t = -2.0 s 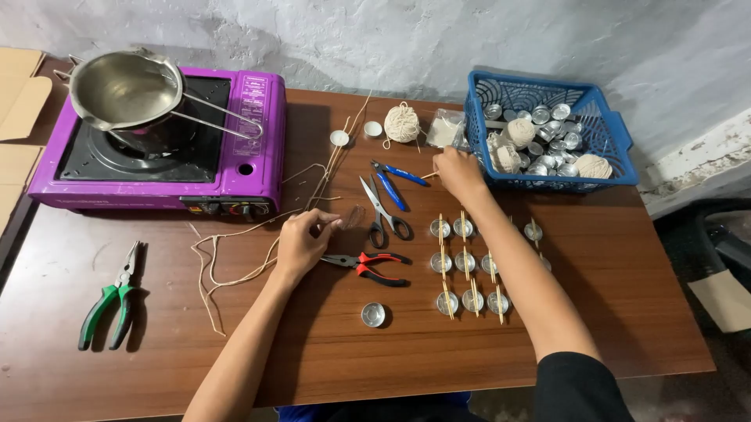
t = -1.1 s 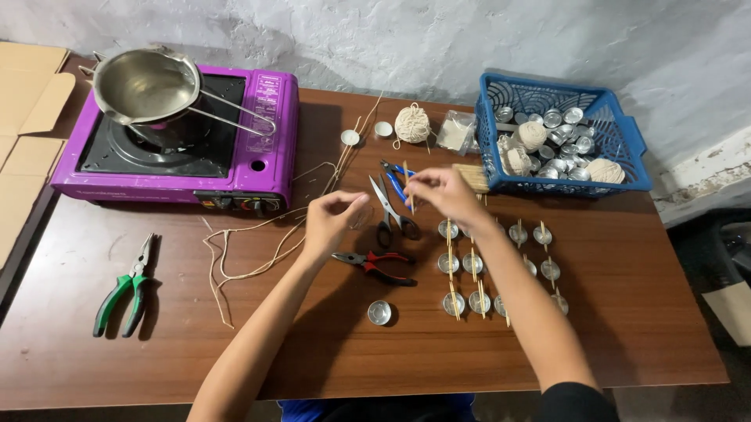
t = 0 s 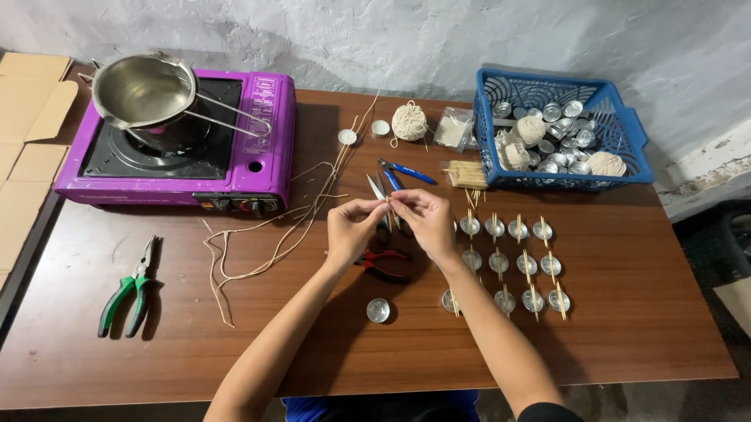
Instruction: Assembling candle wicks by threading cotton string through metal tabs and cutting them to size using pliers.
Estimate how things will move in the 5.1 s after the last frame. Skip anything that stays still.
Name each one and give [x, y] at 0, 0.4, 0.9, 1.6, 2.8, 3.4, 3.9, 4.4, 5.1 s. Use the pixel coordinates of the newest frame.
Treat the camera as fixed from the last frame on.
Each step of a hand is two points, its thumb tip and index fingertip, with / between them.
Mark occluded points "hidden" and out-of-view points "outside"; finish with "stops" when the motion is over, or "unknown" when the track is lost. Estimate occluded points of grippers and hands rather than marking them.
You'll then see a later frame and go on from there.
left hand: [391, 206]/[385, 198] [391, 206]/[386, 199] [390, 206]/[384, 199] [387, 217]/[387, 205] [394, 216]/[392, 208] [391, 217]/[390, 212] [378, 222]/[378, 221] [386, 215]/[385, 212] [384, 221]/[383, 213]
right hand: [388, 202]/[391, 192] [387, 213]/[399, 193] [387, 218]/[397, 199] [395, 222]/[394, 203] [397, 216]/[388, 209] stops

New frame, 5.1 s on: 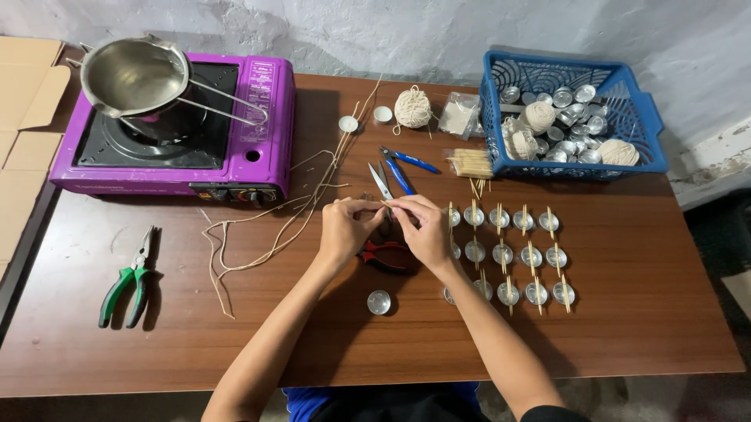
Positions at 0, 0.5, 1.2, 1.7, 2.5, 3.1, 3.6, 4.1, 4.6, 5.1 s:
thin wooden sticks: [386, 204] [385, 205] [389, 203] [392, 205] [382, 214] [390, 204] [392, 207] [377, 219] [389, 205] [394, 204]
right hand: [393, 208]/[386, 202] [394, 209]/[386, 203] [395, 205]/[387, 202] [401, 207]/[393, 203] [388, 213]/[379, 214] [398, 206]/[393, 201] [399, 213]/[387, 210] [384, 219]/[377, 220] [397, 208]/[391, 205] [404, 205]/[397, 201]

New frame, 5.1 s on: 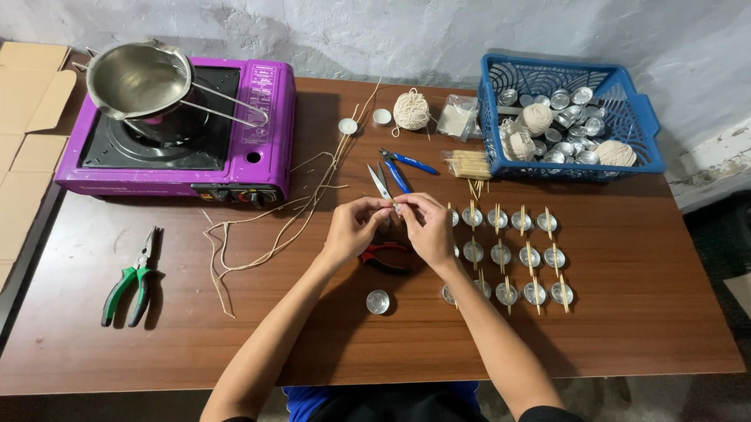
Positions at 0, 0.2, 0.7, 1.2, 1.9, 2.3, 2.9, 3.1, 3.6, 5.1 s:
thin wooden sticks: [392, 204] [389, 206] [389, 205] [388, 205] [389, 205] [389, 206] [386, 200] [373, 195] [364, 186] [358, 190]
red and black pliers: [370, 252] [370, 252] [370, 252] [370, 252] [370, 252] [370, 252] [370, 252] [370, 252] [371, 252] [397, 213]
left hand: [391, 210]/[394, 203] [391, 210]/[392, 203] [391, 204]/[388, 205] [390, 201]/[389, 203] [389, 199]/[388, 199] [391, 202]/[389, 198] [386, 202]/[386, 196] [370, 189]/[371, 187] [365, 191]/[360, 174] [370, 190]/[352, 180]
right hand: [402, 204]/[396, 200] [399, 206]/[392, 202] [395, 209]/[387, 204] [391, 207]/[389, 201] [396, 209]/[394, 206] [391, 208]/[390, 207] [390, 204]/[389, 203] [387, 214]/[391, 203] [380, 272]/[389, 246] [406, 228]/[407, 236]

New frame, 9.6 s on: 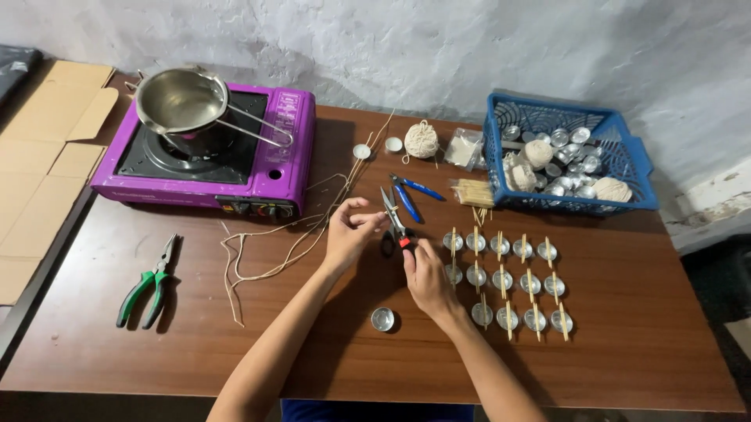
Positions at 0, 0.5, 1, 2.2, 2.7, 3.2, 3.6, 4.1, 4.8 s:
thin wooden sticks: [373, 215] [376, 218] [378, 222] [382, 221] [382, 220] [385, 220] stops
left hand: [386, 215]/[371, 202] [388, 217]/[371, 205] [387, 227]/[391, 220] [396, 219]/[395, 216] stops

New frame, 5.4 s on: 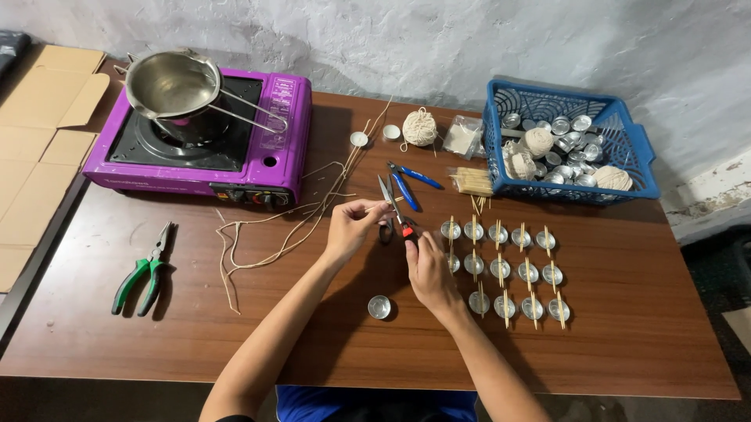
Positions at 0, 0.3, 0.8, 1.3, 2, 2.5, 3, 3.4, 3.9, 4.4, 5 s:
thin wooden sticks: [383, 205] [383, 205] [364, 191] [349, 190] [393, 237] [384, 245] [384, 247] [384, 247] [384, 247] hidden hidden
red and black pliers: [406, 229] [407, 229] [407, 227] [382, 260] stops
black-handled scissors: [391, 206] [391, 206] [391, 206] [391, 206] [391, 206] [391, 206] [392, 208] [393, 204] [393, 206] [367, 208] [362, 204]
left hand: [393, 203]/[392, 200] [392, 203]/[391, 201] [367, 194]/[371, 192] [356, 189]/[350, 192] [398, 242]/[399, 234] [346, 202]/[341, 196] [353, 194]/[352, 192] [348, 191]/[344, 184] [345, 188]/[336, 173] [352, 192]/[341, 179] [351, 192]/[339, 185]
right hand: [405, 243]/[412, 250] [405, 243]/[408, 247] [412, 241]/[411, 252] [383, 277]/[394, 267] [402, 243]/[402, 240] [398, 252]/[399, 248] [391, 232]/[405, 222] [389, 230]/[401, 228] [388, 235]/[400, 213] [357, 218]/[365, 227] [355, 225]/[360, 230]

